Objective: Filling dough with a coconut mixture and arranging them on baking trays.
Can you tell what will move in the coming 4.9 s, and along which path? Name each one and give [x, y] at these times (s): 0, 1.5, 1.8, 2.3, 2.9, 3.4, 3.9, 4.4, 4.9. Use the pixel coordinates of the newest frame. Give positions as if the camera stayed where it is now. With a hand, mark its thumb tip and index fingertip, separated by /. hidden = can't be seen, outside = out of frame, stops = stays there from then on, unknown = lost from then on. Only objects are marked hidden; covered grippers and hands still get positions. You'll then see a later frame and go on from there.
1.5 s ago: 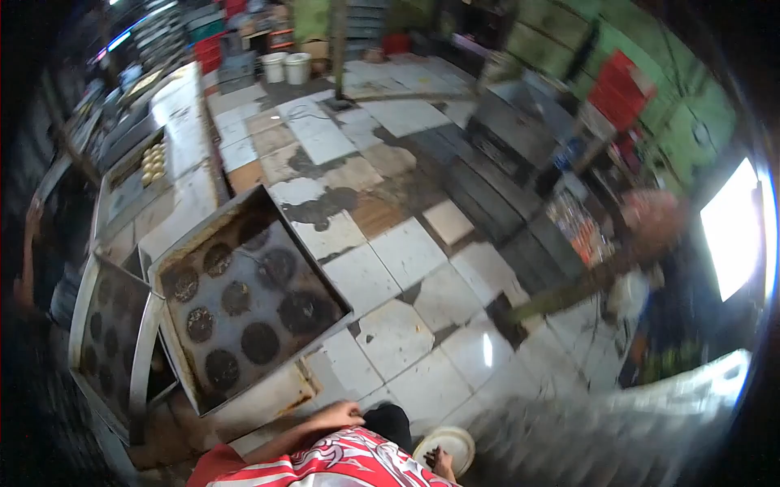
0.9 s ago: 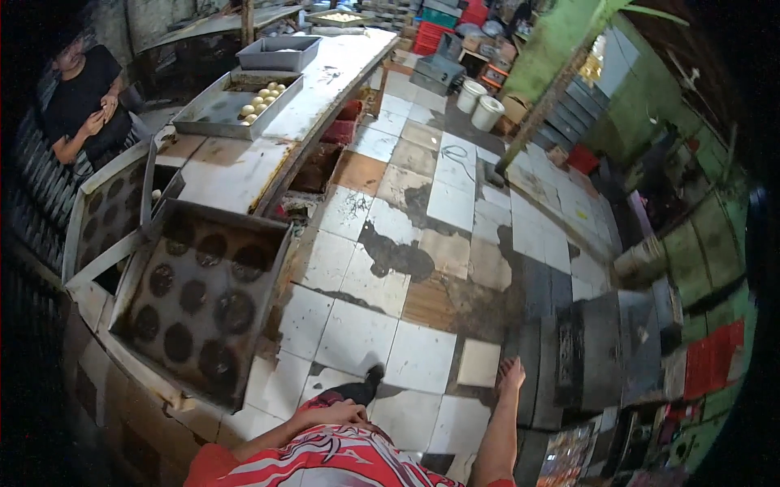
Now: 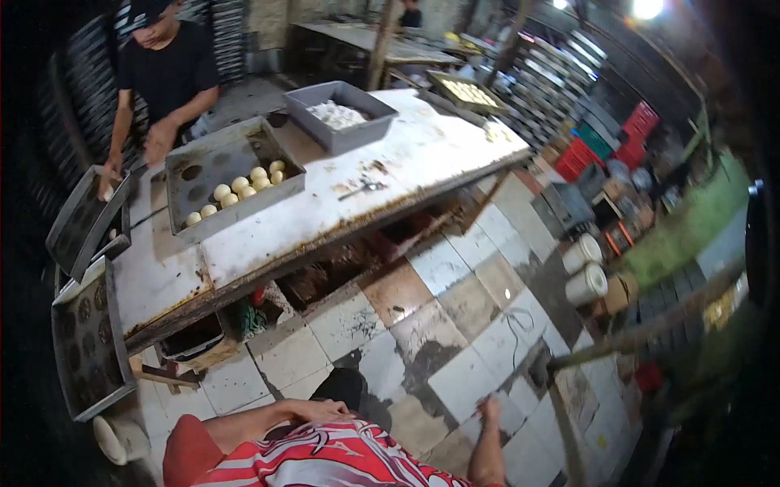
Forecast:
pale dough ball: hidden [414, 147] [404, 169] [380, 189] [430, 174] [497, 192] [543, 169] [524, 148] [536, 184]
left hand: [351, 416]/[347, 418] [418, 144]/[416, 150] [412, 168]/[406, 166] [387, 185]/[383, 188] [436, 175]/[430, 172] [502, 192]/[498, 193] [545, 168]/[544, 171] [526, 148]/[523, 148] [526, 197]/[527, 197]
right hand: [489, 393]/[482, 402] [439, 154]/[428, 149] [344, 97]/[345, 96] [333, 98]/[336, 99] [454, 82]/[450, 85] [520, 181]/[516, 187] [564, 169]/[556, 171] [569, 94]/[569, 97] [546, 38]/[545, 33]

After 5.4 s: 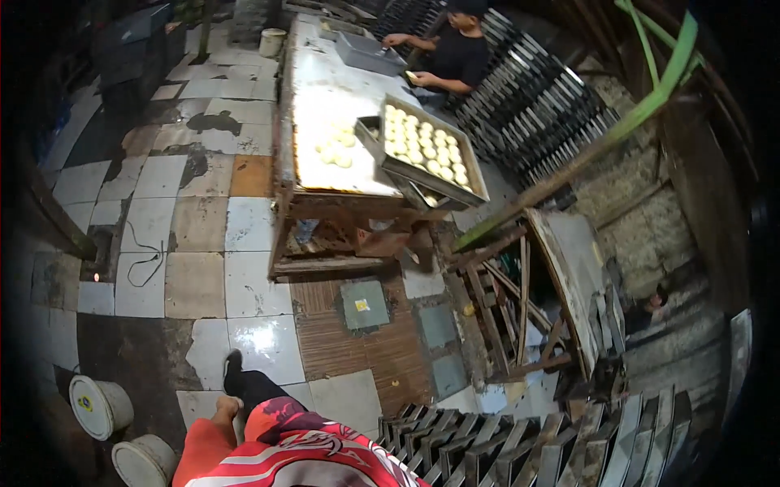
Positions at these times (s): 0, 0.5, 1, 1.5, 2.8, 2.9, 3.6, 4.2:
rusty baking tray with dark circles: hidden [625, 69] [329, 58] [346, 91] [367, 88] stops
metal spoon: [311, 42] [311, 42] [311, 42] [311, 42] [321, 39] [321, 39] [356, 33] [349, 54]
pale dough ball: [195, 322] [156, 324] hidden hidden [305, 40] [307, 42] [323, 38] [308, 41]
left hand: [235, 410]/[231, 405] [156, 319]/[157, 319] [150, 249]/[147, 250] [188, 126]/[188, 130] [300, 38]/[305, 40] [304, 39]/[308, 43] [317, 34]/[325, 40] [306, 39]/[309, 44]
right hand: [725, 207]/[728, 190] [631, 56]/[637, 49] [352, 37]/[361, 46] [314, 89]/[317, 95] [319, 40]/[323, 41] [319, 40]/[321, 42] [345, 32]/[349, 34] [354, 55]/[354, 56]

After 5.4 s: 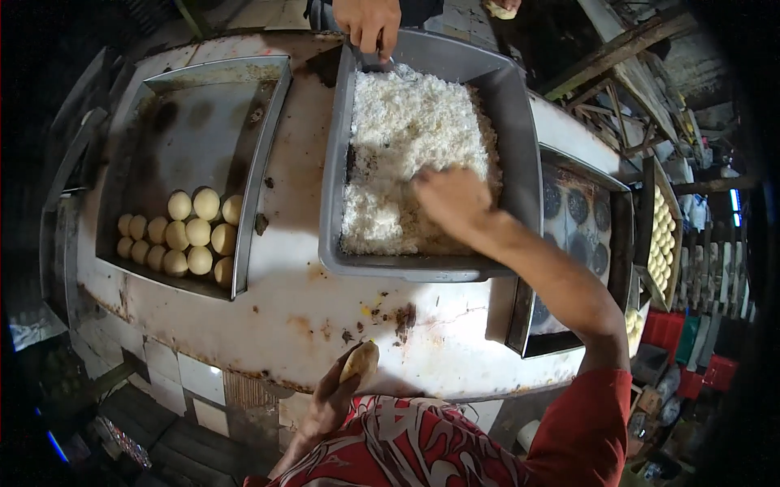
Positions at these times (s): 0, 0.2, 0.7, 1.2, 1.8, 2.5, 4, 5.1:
metal spoon: [417, 183] [425, 173] [401, 228] [413, 227] [460, 271] [464, 332] stops
pale dough ball: [360, 364] [361, 373] [360, 354] [349, 314] [376, 188] [412, 378] [555, 363] [599, 305]
left hand: [354, 378]/[359, 350] [362, 388]/[361, 358] [349, 386]/[355, 342] [333, 348]/[334, 317] [381, 206]/[380, 184] [420, 392]/[418, 372] [572, 364]/[577, 355] [541, 405]/[543, 398]
right hand: [446, 192]/[440, 190] [443, 191]/[437, 191] [429, 222]/[432, 221] [431, 228]/[439, 222] [459, 314]/[466, 293] [435, 415]/[434, 409] [582, 357]/[589, 354] [621, 339]/[624, 333]

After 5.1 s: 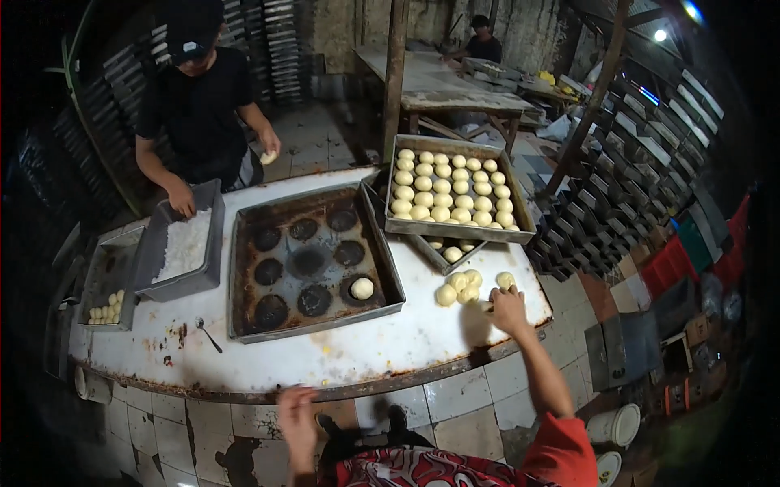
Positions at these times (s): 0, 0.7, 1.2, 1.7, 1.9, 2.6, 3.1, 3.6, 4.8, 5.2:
metal spoon: [208, 334] [208, 334] [216, 323] [179, 263] [170, 268] [171, 266] [181, 288] [202, 324] [214, 334] [214, 334]
pale dough ball: [492, 303] [248, 444] [200, 405] [162, 332] [166, 342] [140, 298] [145, 269] [156, 310] [392, 355] [348, 360]
left hand: [301, 400]/[302, 392] [249, 451]/[259, 436] [206, 406]/[210, 398] [170, 337]/[185, 327] [171, 349]/[185, 347] [143, 322]/[151, 305] [151, 274]/[159, 267] [162, 312]/[171, 300] [392, 363]/[393, 350] [356, 361]/[357, 354]
right hand: [487, 310]/[490, 302] [228, 396]/[230, 408] [227, 331]/[232, 326] [185, 259]/[190, 258] [179, 263]/[178, 260] [168, 262]/[175, 267] [182, 304]/[174, 289] [200, 325]/[196, 312] [402, 373]/[404, 359] [400, 373]/[398, 362]

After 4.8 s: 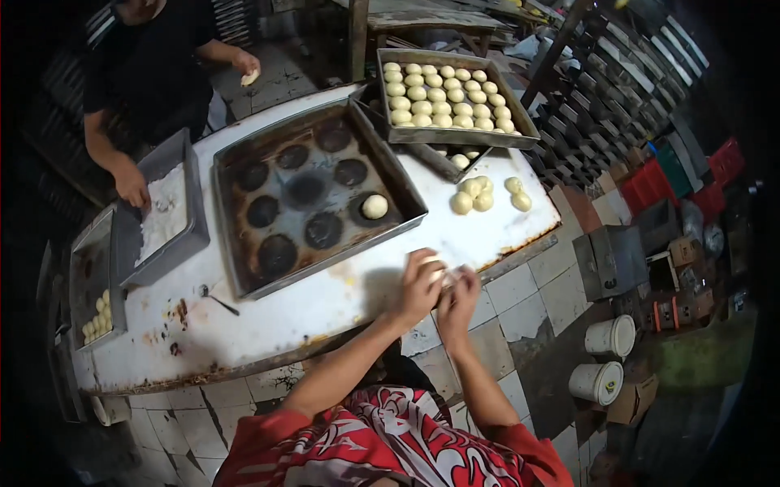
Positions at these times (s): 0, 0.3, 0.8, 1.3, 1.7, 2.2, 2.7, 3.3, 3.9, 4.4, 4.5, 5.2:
metal spoon: [217, 298] [217, 298] [217, 298] [217, 298] [217, 298] [217, 298] [217, 298] [217, 298] [221, 286] [138, 238] [143, 239] [140, 227]
pale dough ball: [435, 274] [388, 289] [371, 295] [426, 288] [321, 222] stops
pale dough ball: [461, 203] [461, 203] [461, 203] [461, 203] [461, 203] [461, 203] [445, 230] [334, 415] [234, 384] [181, 301] [158, 309] [124, 262]
left hand: [429, 283]/[430, 269] [393, 288]/[393, 280] [377, 290]/[375, 286] [332, 330]/[338, 323] [287, 346]/[295, 343] [320, 355]/[328, 353] [366, 357]/[376, 350] [330, 408]/[326, 395] [239, 384]/[240, 372] [190, 318]/[190, 296] [162, 328]/[168, 301] [130, 275]/[133, 260]
right hand: [440, 293]/[441, 278] [432, 294]/[429, 283] [454, 232]/[458, 231] [434, 292]/[425, 279] [329, 245]/[324, 226] [415, 202]/[417, 198] [438, 237]/[450, 235] [281, 384]/[291, 379] [234, 295]/[235, 282] [150, 239]/[153, 235] [151, 231]/[152, 227] [139, 226]/[148, 225]

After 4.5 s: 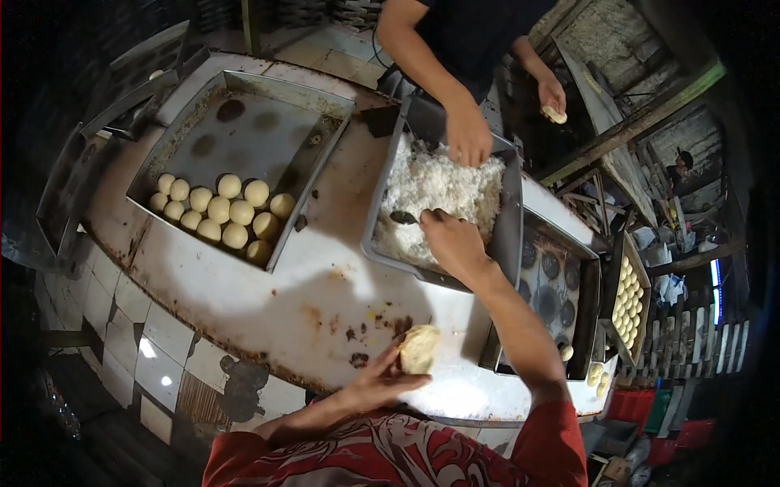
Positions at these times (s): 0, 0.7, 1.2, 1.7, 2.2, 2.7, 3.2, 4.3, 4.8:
metal spoon: [411, 219] [452, 229] [474, 251] [454, 354] stops
pale dough ball: [419, 348] [398, 249] [436, 209] [422, 384] [451, 415] hidden hidden [544, 303] [489, 274]
left hand: [423, 379]/[417, 333] [387, 267]/[392, 242] [451, 208]/[428, 195] [437, 399]/[419, 357] [456, 424]/[452, 402] [556, 390]/[569, 377] [543, 325]/[533, 308] [502, 425]/[505, 412] [501, 426]/[512, 409]
right hand: [431, 223]/[433, 219] [463, 236]/[464, 238] [472, 295]/[484, 269] [452, 386]/[452, 369] [459, 437]/[468, 426] [569, 403]/[571, 393] [570, 374]/[569, 372] [552, 318]/[551, 305] [574, 330]/[578, 323]

